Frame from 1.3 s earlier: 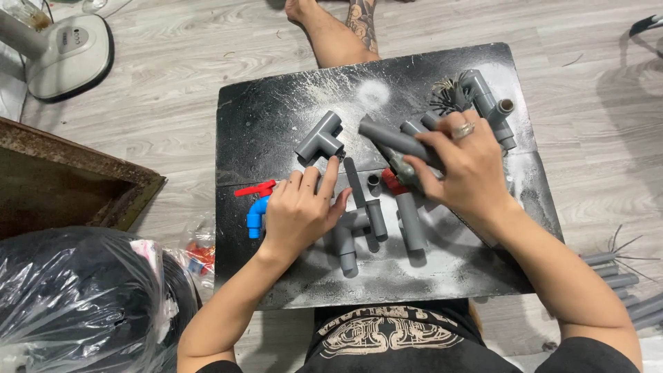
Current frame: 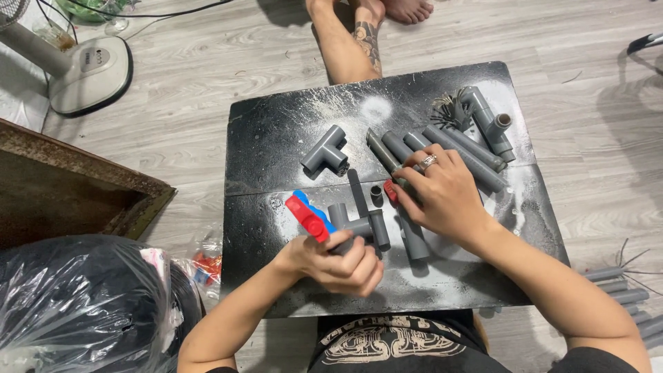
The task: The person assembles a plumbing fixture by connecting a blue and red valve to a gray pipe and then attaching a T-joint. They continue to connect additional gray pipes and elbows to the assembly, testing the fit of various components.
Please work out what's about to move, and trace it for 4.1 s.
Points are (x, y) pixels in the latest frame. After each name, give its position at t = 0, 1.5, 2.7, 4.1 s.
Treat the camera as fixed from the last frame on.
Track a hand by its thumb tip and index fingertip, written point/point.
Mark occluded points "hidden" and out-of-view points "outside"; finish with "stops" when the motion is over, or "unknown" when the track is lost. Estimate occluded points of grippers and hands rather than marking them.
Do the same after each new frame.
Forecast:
blue valve tap with red handle: (312, 216) (383, 189) (386, 208) (388, 216)
short gray pipe coupling: (344, 247) (336, 199) (342, 208) (343, 212)
left hand: (370, 256)/(378, 266) (332, 205)/(350, 191) (346, 209)/(351, 193) (334, 197)/(338, 203)
right hand: (393, 185)/(400, 179) (394, 205)/(383, 186) (406, 207)/(390, 200) (416, 219)/(397, 212)

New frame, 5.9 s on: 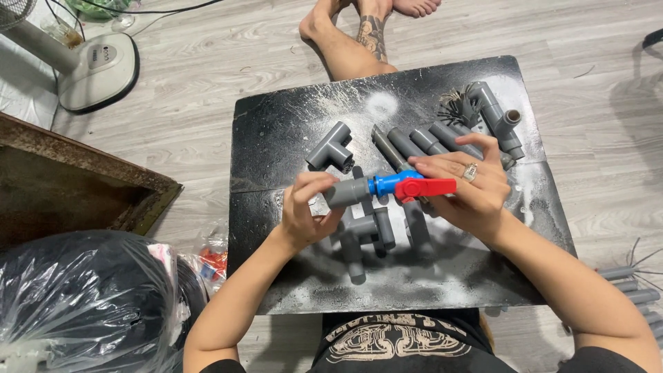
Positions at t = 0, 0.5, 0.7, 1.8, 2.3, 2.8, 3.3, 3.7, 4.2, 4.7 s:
blue valve tap with red handle: (404, 184) (403, 180) (397, 187) (386, 202) stops
short gray pipe coupling: (346, 193) (334, 180) (338, 186) (336, 215) stops
left hand: (347, 199)/(330, 183) (344, 194)/(325, 174) (355, 195)/(334, 177) (371, 216)/(364, 202) (367, 217)/(361, 212) (361, 219)/(356, 221) (364, 218)/(357, 217) (364, 217)/(359, 214) (364, 218)/(358, 214) (371, 218)/(366, 209)
right hand: (415, 178)/(414, 170) (411, 179)/(416, 169) (408, 186)/(410, 176) (388, 212)/(397, 204) (386, 212)/(395, 205) (387, 215)/(391, 208) (389, 216)/(393, 209) (389, 216)/(397, 211) (387, 218)/(396, 210) (392, 220)/(392, 200)

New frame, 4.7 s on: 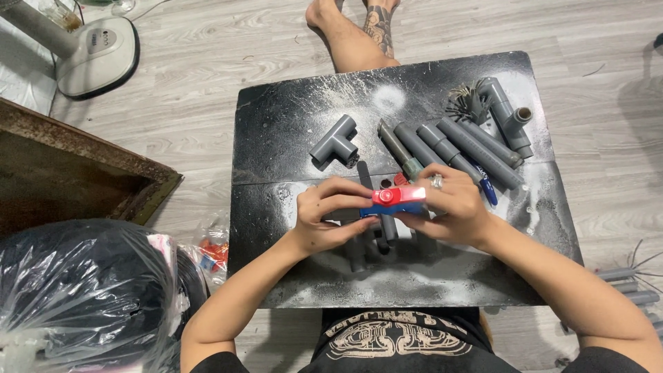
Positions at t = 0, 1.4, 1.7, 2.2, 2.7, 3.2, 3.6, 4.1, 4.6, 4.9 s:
blue valve tap with red handle: (393, 202) (397, 199) (397, 198) (392, 216) (399, 204) (401, 205) (401, 213) (402, 217) (399, 231) (391, 217)
left hand: (377, 214)/(373, 204) (373, 210)/(371, 189) (374, 212)/(373, 187) (353, 198)/(365, 200) (375, 212)/(374, 184) (375, 211)/(375, 189) (375, 219)/(375, 198) (377, 226)/(376, 203) (372, 235)/(373, 212) (370, 219)/(372, 198)
right hand: (398, 216)/(399, 196) (387, 212)/(376, 193) (387, 211)/(377, 193) (399, 215)/(379, 202) (388, 212)/(377, 190) (388, 214)/(376, 192) (394, 218)/(379, 199) (390, 226)/(376, 207) (397, 242)/(380, 223) (384, 225)/(375, 213)

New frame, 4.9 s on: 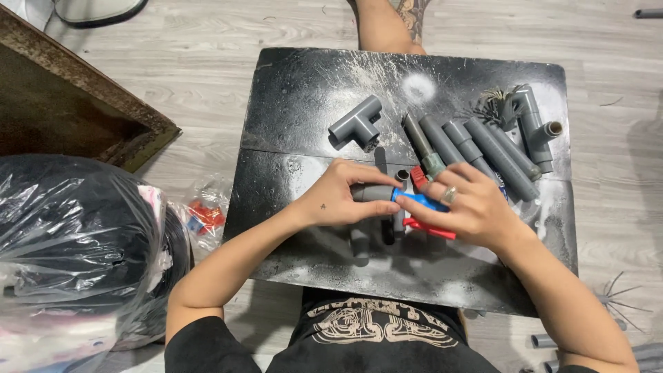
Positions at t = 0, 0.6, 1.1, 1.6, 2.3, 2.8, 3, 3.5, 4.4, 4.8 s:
blue valve tap with red handle: (420, 208) (424, 210) (422, 213) (423, 212) (421, 206) (421, 215) (421, 217) (421, 209) (433, 204) (433, 199)
short gray pipe coupling: (372, 194) (374, 202) (374, 208) (374, 206) (379, 195) (374, 210) (374, 210) (372, 199) stops
left hand: (398, 207)/(403, 186) (403, 217)/(409, 193) (398, 222)/(400, 201) (399, 216)/(405, 200) (404, 199)/(408, 178) (397, 217)/(410, 195) (399, 218)/(410, 198) (407, 222)/(407, 184) (405, 207)/(409, 190) (403, 207)/(408, 195)
right hand: (411, 215)/(403, 202) (420, 222)/(402, 207) (413, 227)/(400, 214) (413, 222)/(397, 208) (409, 212)/(402, 189) (411, 220)/(395, 205) (413, 225)/(397, 209) (420, 226)/(403, 203) (413, 209)/(407, 188) (413, 214)/(407, 196)

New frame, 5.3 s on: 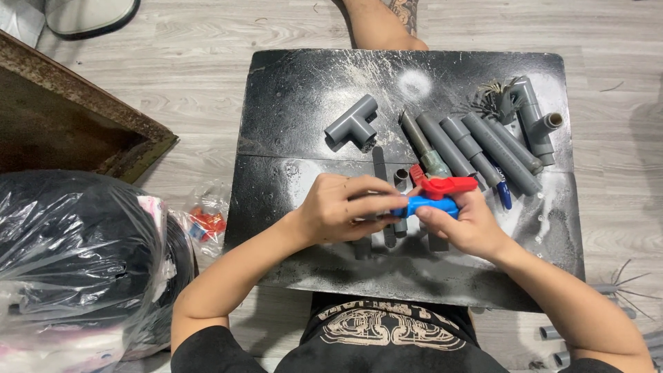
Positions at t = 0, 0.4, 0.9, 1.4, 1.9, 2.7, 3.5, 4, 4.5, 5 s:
blue valve tap with red handle: (430, 200) (431, 198) (430, 204) (428, 192) (444, 174) (441, 179) (435, 194) (438, 195) (429, 192) (415, 170)
short gray pipe coupling: (371, 210) (367, 199) (375, 215) (375, 202) (358, 170) (365, 157) (376, 181) (380, 185) (373, 195) (354, 175)
left hand: (395, 216)/(403, 203) (401, 206)/(403, 185) (401, 222)/(407, 203) (397, 209)/(402, 186) (378, 177)/(380, 168) (379, 168)/(373, 137) (395, 189)/(394, 167) (401, 199)/(402, 179) (401, 201)/(403, 186) (384, 179)/(372, 164)
right hand: (416, 214)/(417, 214) (413, 208)/(406, 183) (415, 218)/(412, 205) (410, 205)/(409, 200) (427, 179)/(434, 156) (426, 185)/(432, 161) (425, 203)/(427, 180) (420, 198)/(430, 179) (460, 171)/(436, 141) (440, 176)/(441, 166)

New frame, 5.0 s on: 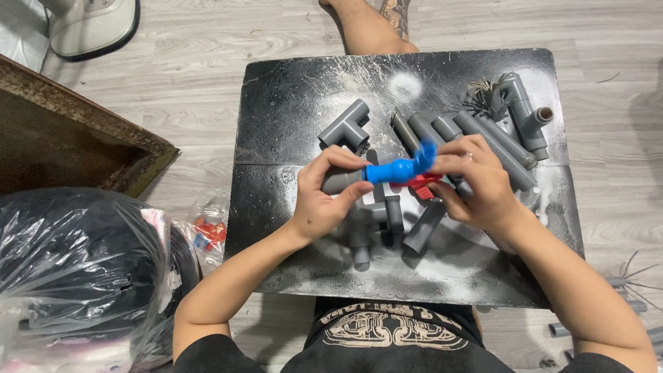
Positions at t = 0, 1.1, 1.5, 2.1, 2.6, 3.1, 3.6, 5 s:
blue valve tap with red handle: (403, 172) (403, 207) (401, 189) (400, 173) (416, 202) (406, 197) (412, 214) (414, 216)
short gray pipe coupling: (343, 180) (347, 205) (349, 190) (348, 184) (367, 209) (353, 198) (367, 218) (371, 217)
left hand: (373, 183)/(360, 168) (370, 189)/(363, 202) (367, 177)/(379, 175) (385, 195)/(373, 166) (400, 222)/(400, 189) (386, 207)/(386, 187) (390, 229)/(393, 198) (397, 237)/(389, 209)
right hand: (428, 177)/(428, 167) (431, 177)/(448, 218) (425, 201)/(429, 179) (415, 190)/(424, 186) (421, 206)/(423, 161) (432, 201)/(402, 177) (414, 214)/(417, 159) (429, 231)/(436, 204)

